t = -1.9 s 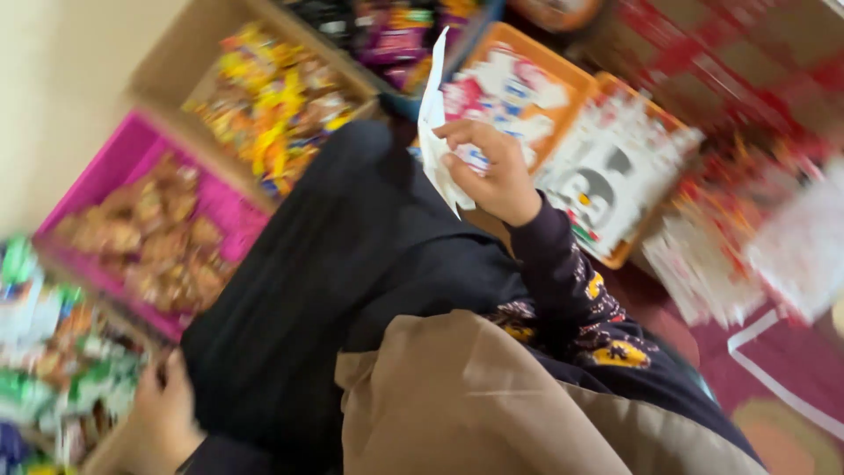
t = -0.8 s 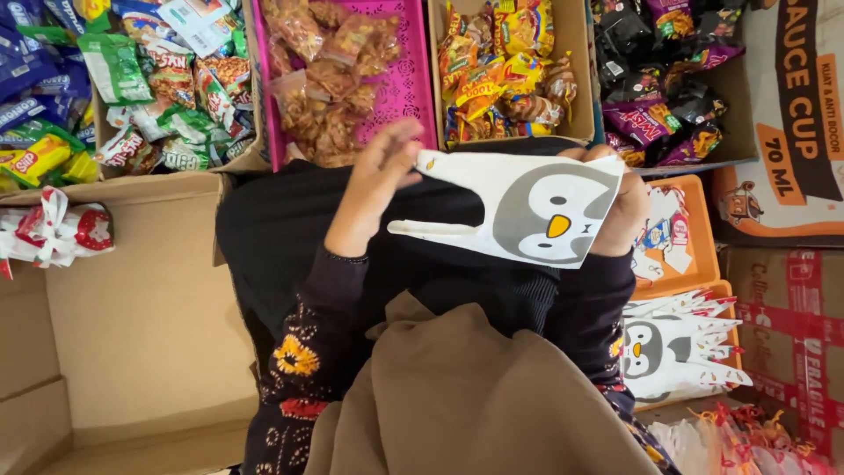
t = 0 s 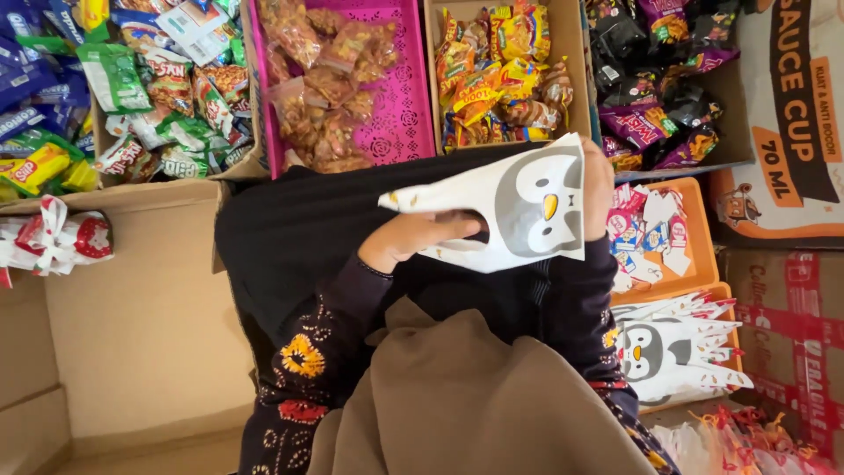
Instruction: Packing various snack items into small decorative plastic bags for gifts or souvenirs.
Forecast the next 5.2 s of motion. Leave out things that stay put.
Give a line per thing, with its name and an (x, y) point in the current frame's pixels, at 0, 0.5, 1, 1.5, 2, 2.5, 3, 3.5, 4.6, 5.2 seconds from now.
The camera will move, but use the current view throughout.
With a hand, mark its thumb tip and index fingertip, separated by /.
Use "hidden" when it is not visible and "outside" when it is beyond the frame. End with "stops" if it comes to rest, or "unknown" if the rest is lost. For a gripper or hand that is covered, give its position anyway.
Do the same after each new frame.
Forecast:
white penguin gift bag: (514, 207) (478, 182) (447, 141) (416, 179) (407, 177) (287, 138) (223, 143) (217, 140) (292, 82) (316, 97)
clear pouch of brown snacks: (301, 108) (301, 108) (301, 108) (301, 108) (301, 108) (304, 104) (307, 101) (323, 107) (346, 126) (323, 117)
left hand: (465, 229)/(476, 198) (477, 219)/(463, 219) (439, 187)/(424, 151) (392, 176)/(394, 172) (330, 200)/(409, 190) (292, 156)/(252, 123) (236, 128)/(187, 117) (222, 133)/(166, 104) (321, 155)/(308, 69) (318, 169)/(312, 90)
right hand: (573, 148)/(552, 148) (552, 117)/(544, 118) (440, 167)/(451, 149) (448, 164)/(437, 158) (436, 147)/(438, 148) (344, 136)/(340, 128) (302, 94)/(322, 70) (346, 117)/(346, 107) (362, 145)/(346, 107) (359, 168)/(325, 136)

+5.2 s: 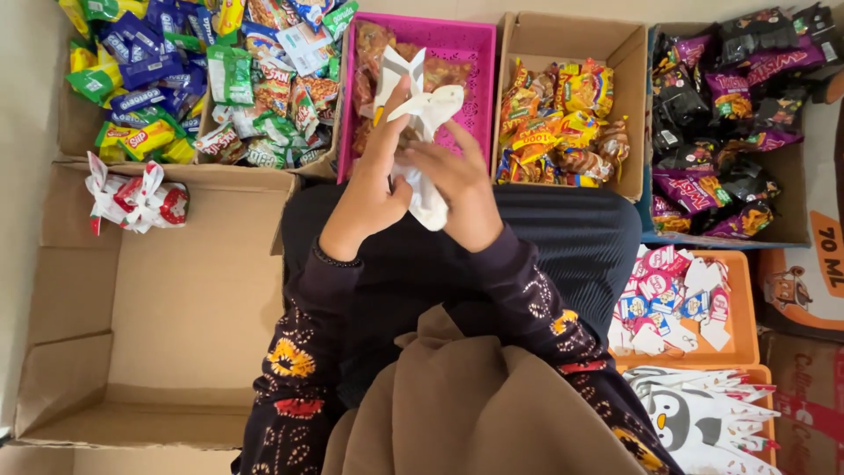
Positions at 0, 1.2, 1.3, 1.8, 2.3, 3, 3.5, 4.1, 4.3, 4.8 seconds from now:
white penguin gift bag: (413, 119) (440, 149) (442, 147) (431, 154) (403, 159) (392, 162) (375, 186) (379, 145) (376, 135) (401, 126)
green snack packet: (273, 129) (270, 119) (260, 117) (367, 155) (349, 156) (352, 178) (332, 195) (331, 155) (342, 134) (364, 127)
yellow and green Siip packet: (145, 137) (145, 137) (145, 137) (145, 137) (145, 137) (145, 137) (145, 137) (145, 137) (140, 116) (164, 111)
left hand: (398, 181)/(417, 110) (286, 123)/(279, 115) (278, 126)/(267, 114) (372, 155)/(380, 141) (389, 175)/(397, 173) (409, 240)/(404, 201) (388, 222)/(399, 211) (242, 179)/(241, 146) (151, 112)/(135, 104) (171, 124)/(151, 113)
right hand: (434, 187)/(412, 153) (444, 135)/(449, 136) (448, 132)/(454, 135) (452, 127)/(440, 129) (396, 171)/(375, 152) (379, 143)/(384, 174) (356, 177)/(360, 189) (399, 94)/(386, 111) (404, 91)/(390, 93) (430, 91)/(421, 98)

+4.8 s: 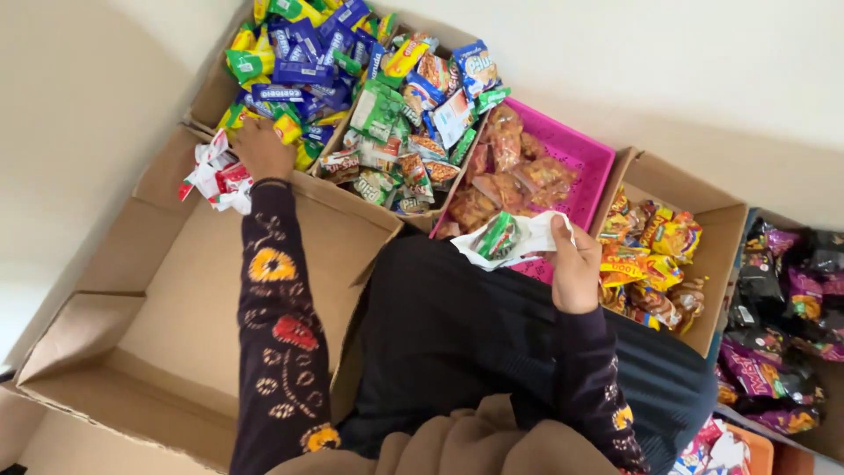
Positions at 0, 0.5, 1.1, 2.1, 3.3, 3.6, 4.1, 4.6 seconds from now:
white penguin gift bag: (517, 237) (516, 249) (556, 350) outside outside outside outside outside
green snack packet: (497, 236) (505, 246) hidden outside hidden hidden hidden hidden
yellow and green Siip packet: (280, 127) (383, 215) (520, 359) outside outside outside outside outside
left hand: (283, 141)/(271, 126) (380, 243)/(359, 201) (515, 364)/(515, 320) outside/(606, 431) outside outside outside outside
right hand: (559, 219)/(545, 220) (561, 230)/(546, 233) (557, 356)/(538, 345) outside outside outside outside outside

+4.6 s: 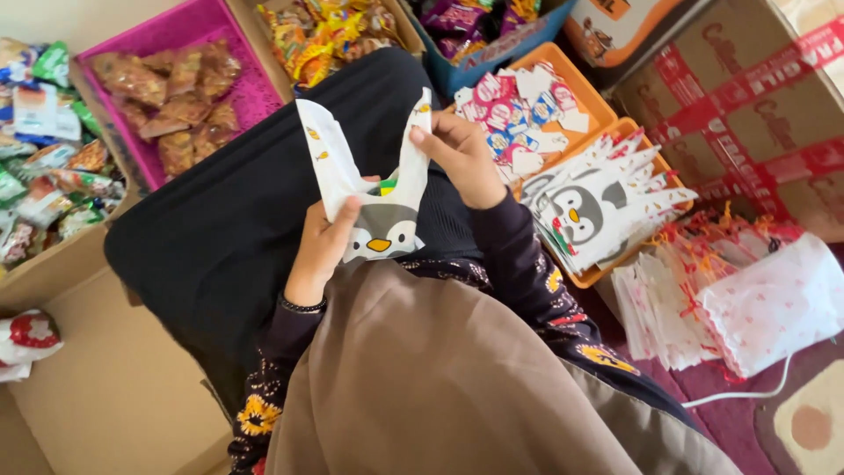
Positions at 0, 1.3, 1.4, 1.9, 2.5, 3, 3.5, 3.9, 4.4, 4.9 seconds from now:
white penguin gift bag: (380, 222) (369, 177) (365, 179) (382, 190) (382, 207) (373, 209) (374, 206) (376, 209) (369, 212) (362, 224)
yellow and green Siip packet: (388, 187) (374, 149) (371, 149) (398, 158) (399, 180) (389, 176) (381, 166) (384, 164) hidden hidden
blue and white gift tag: hidden (534, 116) (542, 109) (483, 100) (452, 136) (437, 155) hidden hidden hidden hidden
left hand: (357, 201)/(374, 188) (333, 146)/(358, 150) (331, 147)/(356, 148) (355, 167)/(380, 151) (360, 187)/(384, 172) (343, 181)/(371, 164) (326, 174)/(366, 158) (341, 182)/(378, 168) (385, 189)/(386, 231) (349, 169)/(361, 183)
right hand: (424, 131)/(417, 123) (537, 116)/(537, 112) (542, 104)/(547, 99) (516, 94)/(521, 81) (457, 119)/(451, 103) (450, 106)/(450, 60) (427, 104)/(422, 109) (410, 106)/(404, 115) (372, 200)/(357, 147) (384, 183)/(365, 179)

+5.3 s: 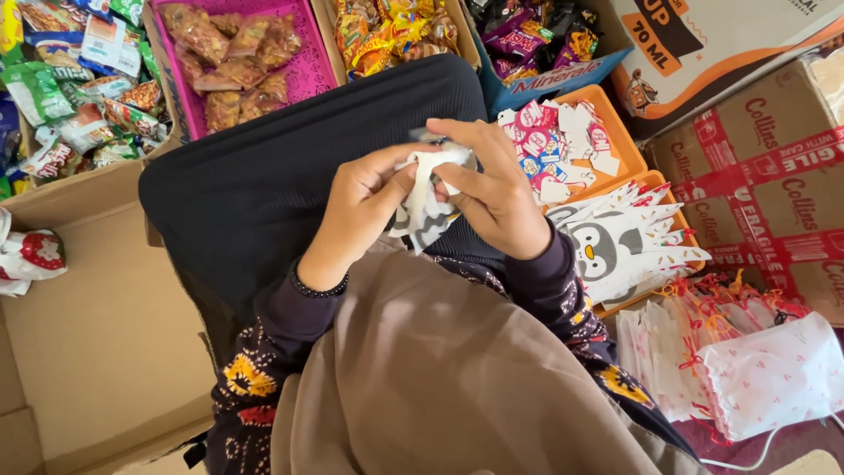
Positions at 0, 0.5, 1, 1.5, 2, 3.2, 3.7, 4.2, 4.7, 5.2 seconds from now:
white penguin gift bag: (422, 205) (396, 174) (343, 171) (40, 267) (49, 265) hidden hidden hidden (50, 298) (50, 298)
blue and white gift tag: (425, 135) (429, 105) (171, 198) (60, 238) outside hidden hidden hidden hidden (12, 284)
white penguin gift bag: (609, 247) (609, 247) (609, 247) (609, 247) (609, 247) (609, 247) (642, 265) (655, 232) (523, 51) (327, 86)
left hand: (416, 169)/(430, 142) (342, 146)/(359, 137) (363, 188)/(306, 143) (51, 256)/outside (68, 266)/(22, 298) (200, 203)/(187, 215) unknown
right hand: (438, 179)/(431, 171) (531, 136)/(515, 130) (368, 174)/(358, 153) (416, 133)/(424, 102) (419, 130)/(427, 105) (590, 227)/(602, 221) (615, 266)/(640, 271) (630, 236)/(635, 236) (478, 135)/(489, 130) (352, 147)/(353, 157)

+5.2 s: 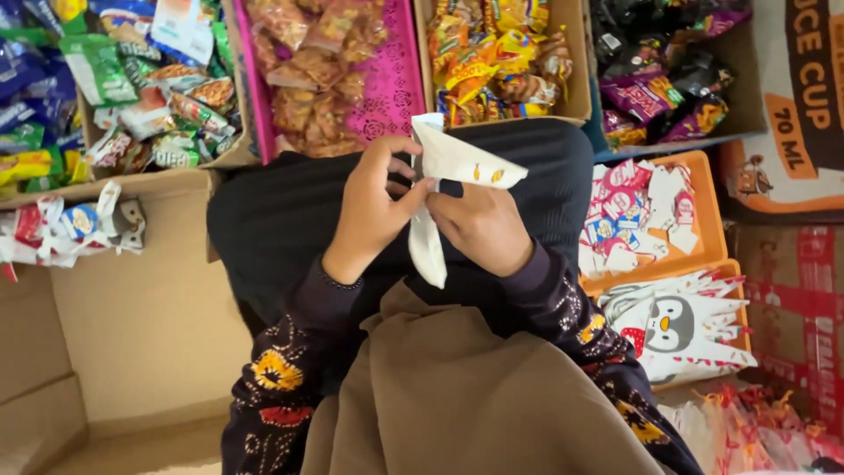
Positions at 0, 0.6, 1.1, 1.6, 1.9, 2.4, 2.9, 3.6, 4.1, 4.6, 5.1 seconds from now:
white penguin gift bag: (442, 178) (352, 122) (164, 112) (184, 95) (185, 107) (283, 104) (292, 106) (275, 88) (224, 79) (237, 91) (266, 108)
clear pouch of yellow-brown snacks: hidden hidden (323, 134) (317, 130) (320, 125) (354, 77) (384, 98) (337, 89) (317, 99) (318, 102) (290, 120)
left hand: (436, 184)/(418, 150) (341, 151)/(331, 97) (219, 150)/(160, 121) (213, 129)/(171, 102) (243, 115)/(173, 106) (298, 139)/(277, 84) (305, 146)/(295, 94) (299, 133)/(268, 62) (282, 122)/(233, 72) (298, 142)/(276, 69) (288, 138)/(272, 85)
right hand: (436, 200)/(433, 209) (367, 180)/(365, 155) (337, 133)/(339, 127) (322, 165)/(335, 146) (332, 149)/(344, 133) (395, 87)/(367, 92) (386, 122)/(364, 73) (348, 91)/(346, 75) (339, 117)/(334, 82) (300, 133)/(289, 123) (311, 121)/(304, 93)

